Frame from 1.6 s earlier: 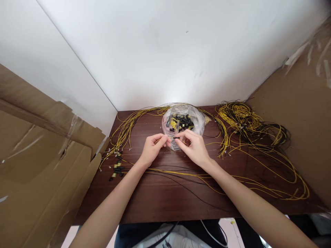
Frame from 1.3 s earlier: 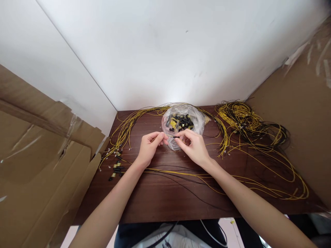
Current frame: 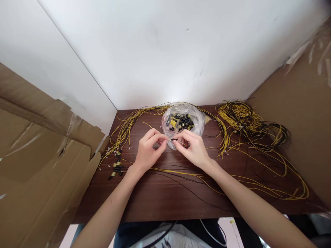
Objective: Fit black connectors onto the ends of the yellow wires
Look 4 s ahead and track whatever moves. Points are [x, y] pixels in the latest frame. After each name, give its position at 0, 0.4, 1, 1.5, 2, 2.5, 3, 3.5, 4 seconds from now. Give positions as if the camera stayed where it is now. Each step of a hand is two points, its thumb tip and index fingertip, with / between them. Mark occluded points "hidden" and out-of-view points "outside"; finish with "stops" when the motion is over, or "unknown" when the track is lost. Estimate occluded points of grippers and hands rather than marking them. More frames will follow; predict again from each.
left hand: [166, 140]/[169, 140] [168, 142]/[171, 141] [165, 138]/[166, 139] [165, 138]/[166, 139] [169, 141]/[172, 139] [163, 136]/[164, 132] [168, 140]/[170, 140] [171, 143]/[173, 138] [165, 138]/[167, 137]

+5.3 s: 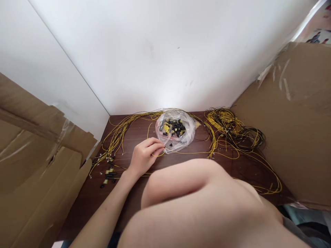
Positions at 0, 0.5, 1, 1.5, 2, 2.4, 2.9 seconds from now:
yellow wire: [184, 153] [182, 154] [181, 153] [200, 154] [201, 154] [203, 153] [168, 149]
small black connector: [164, 147] [164, 149] [163, 148] [165, 146] [166, 144] [170, 141] [173, 135]
left hand: [163, 150]/[166, 149] [163, 149]/[165, 150] [162, 149]/[165, 148] [162, 146]/[164, 146] [161, 145]/[161, 146] [159, 142]/[159, 142] [169, 153]/[165, 153]

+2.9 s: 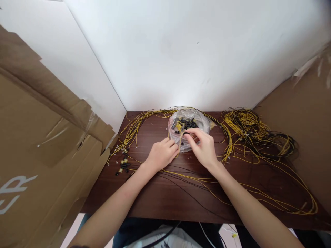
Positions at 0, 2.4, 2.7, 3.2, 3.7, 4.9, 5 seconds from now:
yellow wire: [179, 146] [195, 148] [194, 147] [202, 142] hidden [170, 191] [175, 193]
right hand: [187, 135]/[184, 133] [159, 143]/[173, 169] [159, 138]/[172, 163] [164, 140]/[174, 159] unknown

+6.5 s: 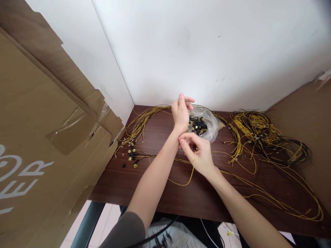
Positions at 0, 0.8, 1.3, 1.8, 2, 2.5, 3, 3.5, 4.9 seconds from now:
yellow wire: [192, 172] [201, 178] [190, 186] [188, 184] [188, 184] [188, 187] [172, 215] [182, 181] [191, 161]
left hand: [181, 91]/[195, 102] [195, 121]/[192, 126] [196, 122]/[193, 125] [196, 123]/[193, 125] [196, 123]/[194, 125] [196, 123]/[194, 124] [195, 123]/[194, 125] [195, 123]/[194, 124] [194, 127]/[193, 128]
right hand: [183, 140]/[180, 139] [185, 147]/[178, 146] [172, 160]/[164, 156] [171, 164]/[166, 160] [171, 165]/[167, 162] [171, 164]/[167, 160] [150, 189]/[142, 188] [170, 149]/[164, 151] [185, 136]/[185, 138]

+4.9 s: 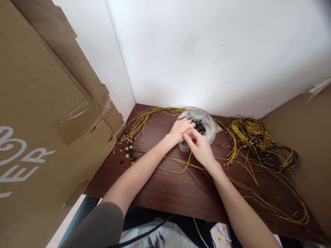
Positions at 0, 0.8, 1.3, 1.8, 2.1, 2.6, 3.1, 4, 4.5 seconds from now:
yellow wire: [189, 161] [176, 163] [171, 161] [172, 160] [173, 160] [172, 160] [172, 161] [171, 157] [171, 161]
small black connector: hidden hidden [183, 139] [183, 139] [185, 140] [184, 140] [184, 139] [187, 134] [184, 135]
left hand: [193, 129]/[192, 130] [187, 147]/[188, 147] [180, 139]/[179, 141] [182, 139]/[180, 140] [182, 140]/[182, 139] [182, 140]/[182, 139] [182, 139]/[182, 139] [175, 132]/[176, 133] [177, 131]/[176, 135]
right hand: [184, 136]/[184, 139] [185, 145]/[183, 147] [184, 142]/[181, 140] [184, 141]/[182, 140] [185, 142]/[183, 140] [185, 141]/[183, 140] [185, 141]/[182, 139] [188, 135]/[186, 134] [185, 136]/[184, 136]

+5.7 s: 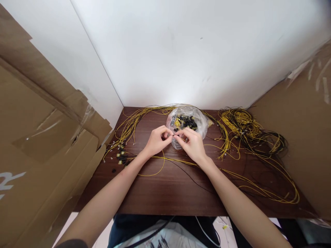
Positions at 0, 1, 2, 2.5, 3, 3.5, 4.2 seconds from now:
left hand: [172, 137]/[173, 137] [173, 133]/[172, 133] [172, 130]/[173, 130] [173, 131]/[173, 131] [173, 131]/[174, 132] stops
right hand: [176, 137]/[175, 136] [180, 134]/[179, 134] [182, 133]/[180, 133] [181, 133]/[180, 133] [180, 134]/[178, 134] [178, 135]/[177, 135] [178, 136]/[176, 135]

